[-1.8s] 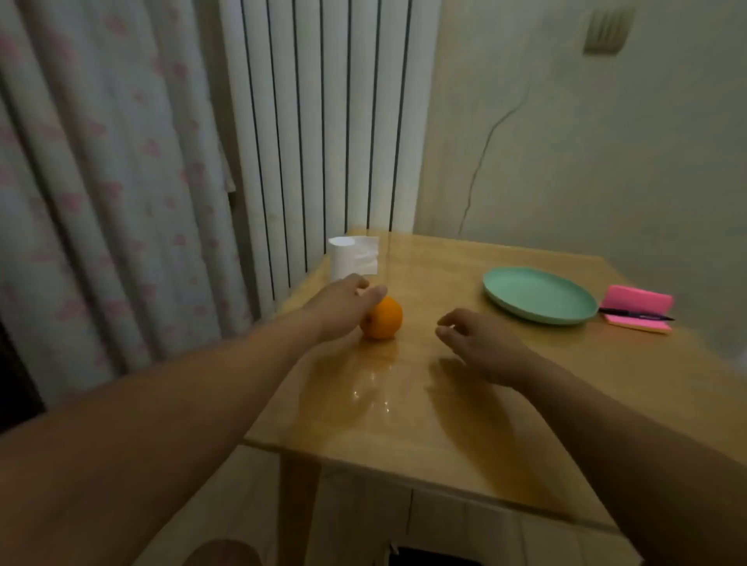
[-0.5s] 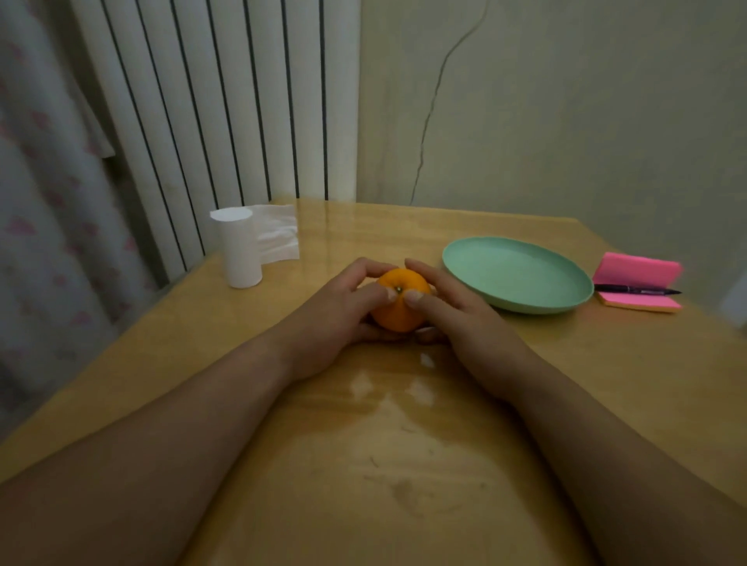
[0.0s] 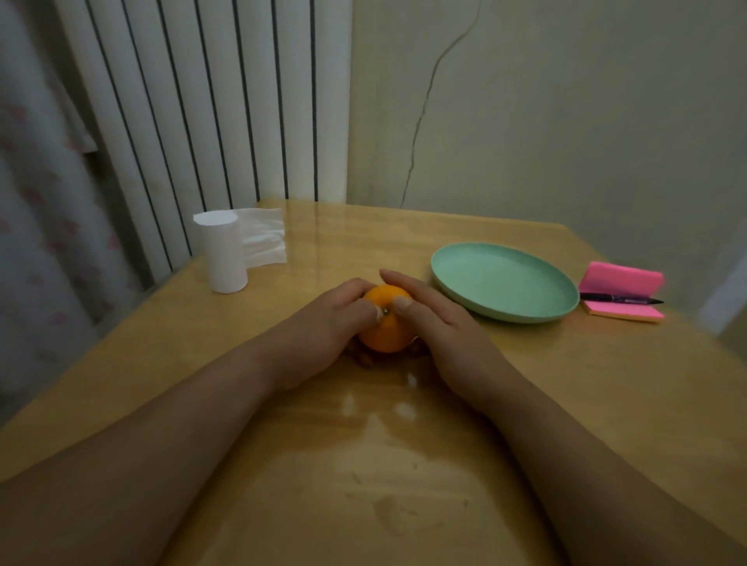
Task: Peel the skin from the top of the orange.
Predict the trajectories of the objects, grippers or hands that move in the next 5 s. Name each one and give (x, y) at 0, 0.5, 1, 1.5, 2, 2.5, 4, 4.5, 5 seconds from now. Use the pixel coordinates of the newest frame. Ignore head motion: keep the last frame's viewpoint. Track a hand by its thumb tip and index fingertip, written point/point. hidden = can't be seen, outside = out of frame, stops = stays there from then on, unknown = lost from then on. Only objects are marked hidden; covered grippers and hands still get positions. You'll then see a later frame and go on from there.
left hand: (382, 308)/(397, 303) (389, 308)/(396, 304) (388, 305)/(391, 311) (386, 307)/(389, 312) (383, 309)/(387, 308) (381, 314)/(388, 308) (379, 313)/(390, 305) (379, 312)/(390, 304) (362, 343)/(380, 326)
right hand: (398, 300)/(383, 268) (396, 296)/(381, 265) (364, 341)/(378, 272) (361, 342)/(375, 275) (358, 344)/(373, 277) (358, 343)/(372, 280) (369, 346)/(393, 262) (370, 352)/(380, 280) (363, 362)/(374, 285)

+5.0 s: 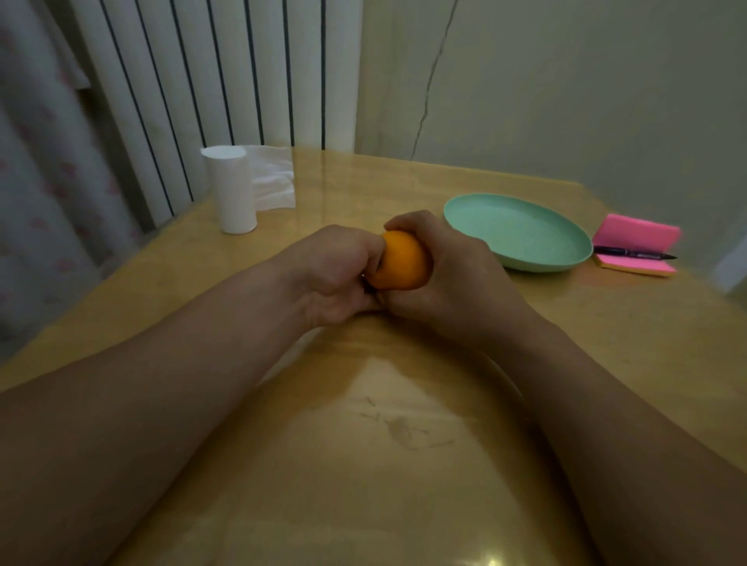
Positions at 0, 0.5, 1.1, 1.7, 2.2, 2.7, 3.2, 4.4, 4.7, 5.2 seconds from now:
orange: (398, 260) (409, 251) (409, 249) (399, 259) (388, 249) (377, 236) (377, 238) (383, 244) (404, 237) (422, 258)
tiny scrap of orange peel: hidden hidden hidden hidden hidden (443, 236) (394, 295) stops
left hand: (376, 280)/(394, 265) (389, 256)/(409, 253) (396, 253)/(400, 215) (397, 209)/(404, 212) (415, 236)/(397, 223) (384, 214)/(387, 217) (388, 240)/(382, 210) (401, 219)/(397, 220) (414, 213)/(403, 215) (409, 243)/(397, 260)
right hand: (378, 298)/(391, 223) (379, 283)/(407, 213) (382, 277)/(411, 210) (407, 235)/(421, 227) (417, 245)/(424, 268) (446, 239)/(423, 257) (429, 230)/(415, 267) (426, 222)/(416, 269) (394, 264)/(411, 216) (394, 297)/(415, 222)

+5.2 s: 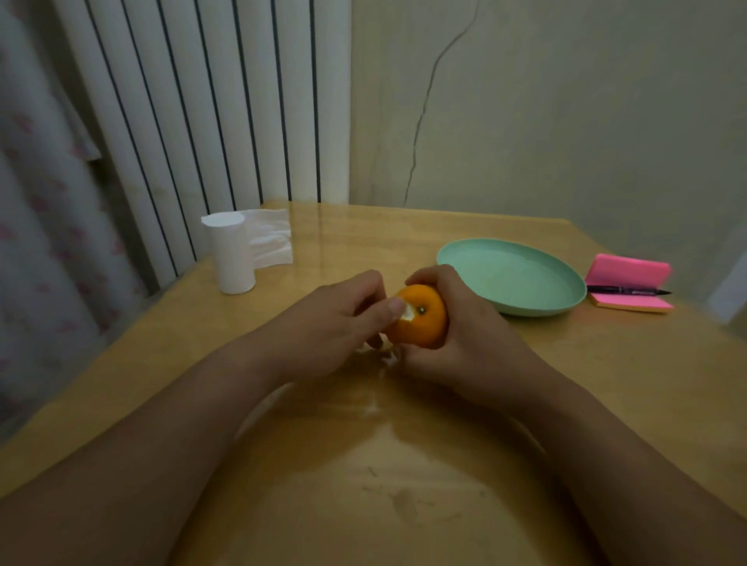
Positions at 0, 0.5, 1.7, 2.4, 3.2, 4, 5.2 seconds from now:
orange: (417, 315) (403, 328) (426, 326) (418, 313) (440, 313) (424, 317) (433, 318)
left hand: (403, 302)/(392, 317) (395, 335)/(379, 338) (407, 319)/(388, 330) (396, 285)/(387, 315) (404, 312)/(399, 307) (410, 307)/(397, 325) (403, 311)/(389, 328)
right hand: (391, 357)/(407, 280) (383, 375)/(389, 300) (420, 294)/(414, 294) (426, 269)/(412, 279) (447, 283)/(427, 273) (435, 275)/(416, 282) (419, 278)/(419, 281)

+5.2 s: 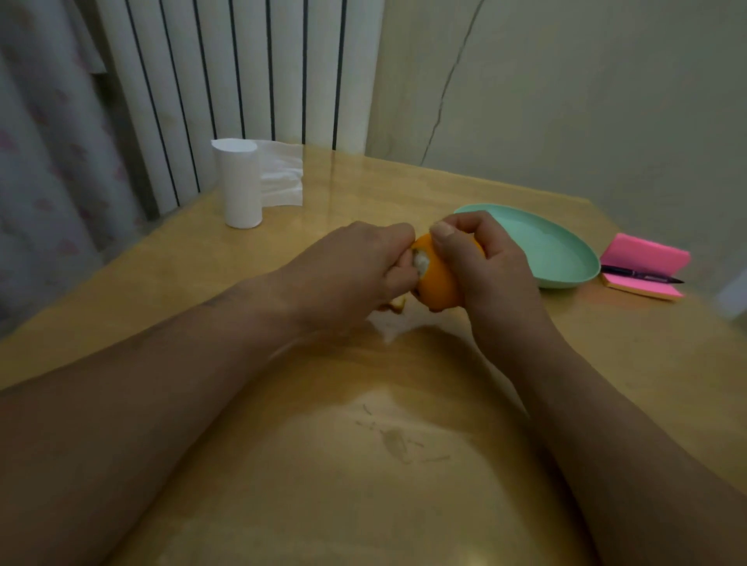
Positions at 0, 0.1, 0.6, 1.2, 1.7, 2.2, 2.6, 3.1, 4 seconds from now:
orange: (445, 271) (444, 266) (432, 276) (444, 260) (450, 260) (432, 261) (445, 258) (459, 264) (445, 270)
broad piece of orange peel: hidden hidden hidden (420, 223) (419, 222) (388, 206) (378, 200) hidden hidden
left hand: (415, 260)/(398, 276) (414, 249)/(398, 270) (414, 251)/(395, 266) (415, 238)/(409, 267) (423, 229)/(411, 271) (400, 199)/(392, 255) (384, 190)/(393, 250) (401, 267)/(388, 286) (420, 264)/(415, 285)
right hand: (437, 226)/(436, 231) (443, 220)/(438, 224) (430, 222)/(409, 262) (457, 217)/(436, 230) (456, 224)/(441, 231) (442, 227)/(411, 236) (452, 243)/(434, 218) (465, 223)/(447, 229) (442, 249)/(437, 234)

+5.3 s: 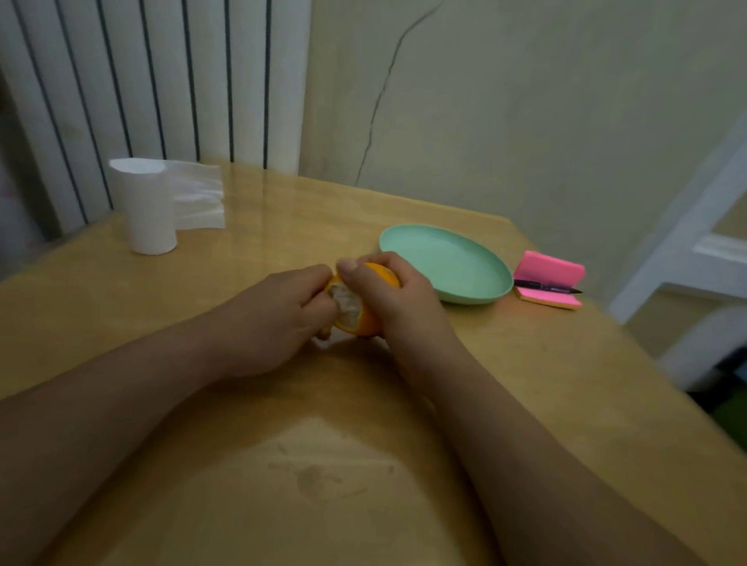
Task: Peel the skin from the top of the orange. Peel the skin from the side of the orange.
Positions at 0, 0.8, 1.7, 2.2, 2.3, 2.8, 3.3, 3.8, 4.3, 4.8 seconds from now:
orange: (363, 299) (366, 298) (363, 294) (404, 271) (403, 275) (376, 288) (365, 290) (362, 290) (368, 290) (373, 286)
left hand: (338, 297)/(344, 305) (343, 277)/(328, 307) (350, 276)/(328, 302) (302, 222)/(312, 252) (317, 258)/(321, 285) (368, 294)/(341, 303) (346, 276)/(327, 296) (337, 274)/(323, 293) (343, 267)/(324, 290) (342, 255)/(328, 292)
right hand: (342, 265)/(349, 273) (367, 252)/(350, 276) (360, 245)/(346, 272) (416, 238)/(373, 248) (416, 237)/(378, 250) (371, 254)/(363, 259) (366, 246)/(343, 277) (364, 246)/(344, 274) (369, 247)/(348, 271) (385, 231)/(341, 271)

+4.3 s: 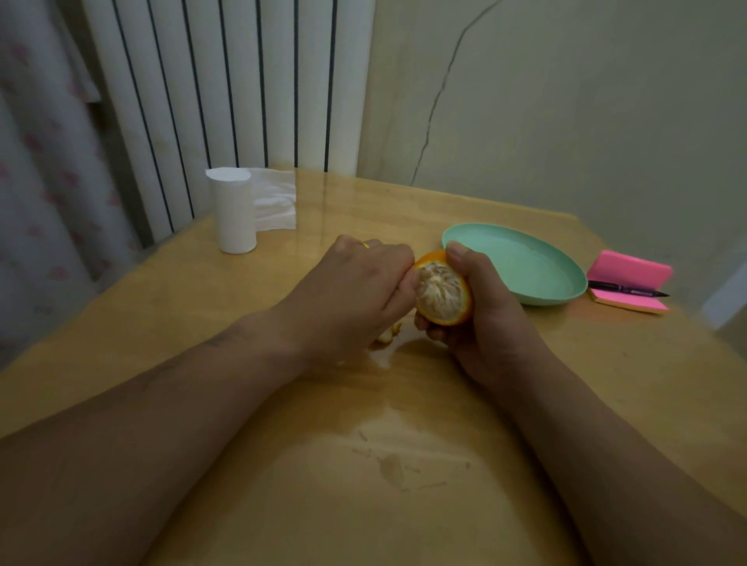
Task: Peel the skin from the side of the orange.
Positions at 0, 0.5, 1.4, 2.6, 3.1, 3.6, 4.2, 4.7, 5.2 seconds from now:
orange: (441, 288) (447, 284) (440, 308) (442, 299) (443, 303) (439, 288) (432, 278) (444, 285) (435, 283)
left hand: (418, 266)/(396, 288) (417, 254)/(402, 290) (433, 281)/(402, 293) (418, 273)/(400, 288) (418, 283)/(400, 299) (414, 254)/(397, 287) (367, 231)/(385, 276) (390, 297)/(389, 308) (424, 276)/(399, 289)
right hand: (444, 246)/(419, 270) (462, 230)/(415, 270) (448, 239)/(406, 320) (440, 243)/(423, 302) (444, 259)/(427, 287) (448, 247)/(417, 275) (435, 257)/(416, 242) (449, 248)/(417, 266) (451, 231)/(401, 276)

